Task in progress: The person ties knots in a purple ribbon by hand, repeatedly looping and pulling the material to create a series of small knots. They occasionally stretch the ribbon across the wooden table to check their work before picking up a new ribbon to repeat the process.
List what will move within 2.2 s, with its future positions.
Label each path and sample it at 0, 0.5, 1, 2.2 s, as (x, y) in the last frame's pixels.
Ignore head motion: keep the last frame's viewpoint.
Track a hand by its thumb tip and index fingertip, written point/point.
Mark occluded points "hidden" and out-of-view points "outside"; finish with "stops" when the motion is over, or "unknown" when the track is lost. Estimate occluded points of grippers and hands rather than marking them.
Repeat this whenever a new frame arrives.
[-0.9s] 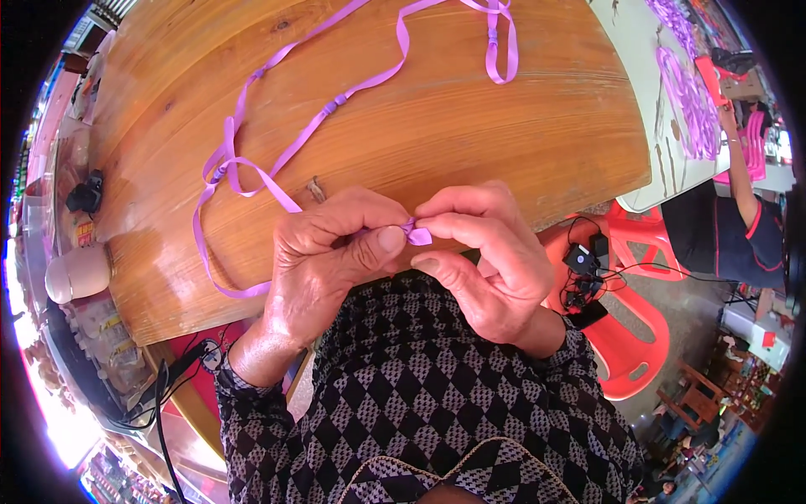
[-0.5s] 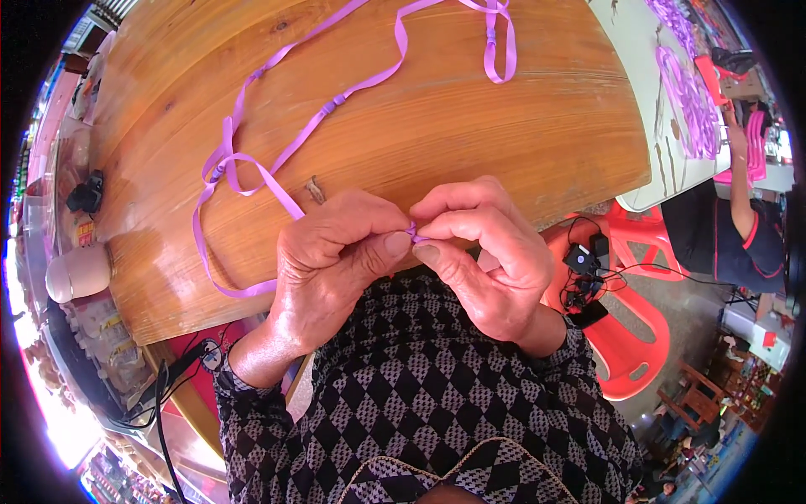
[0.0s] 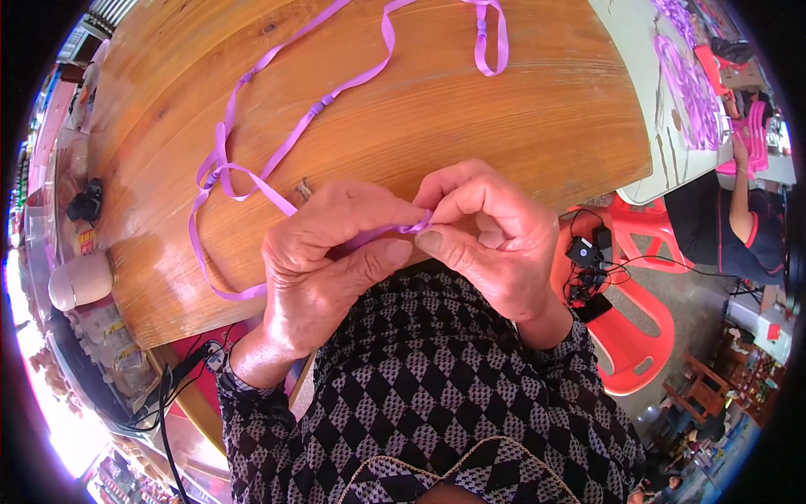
left hand: (406, 247)/(417, 212) (358, 256)/(357, 214) (401, 245)/(398, 214) (410, 226)/(409, 228)
right hand: (422, 238)/(431, 228) (432, 243)/(441, 243) (432, 238)/(439, 242) (429, 233)/(443, 219)

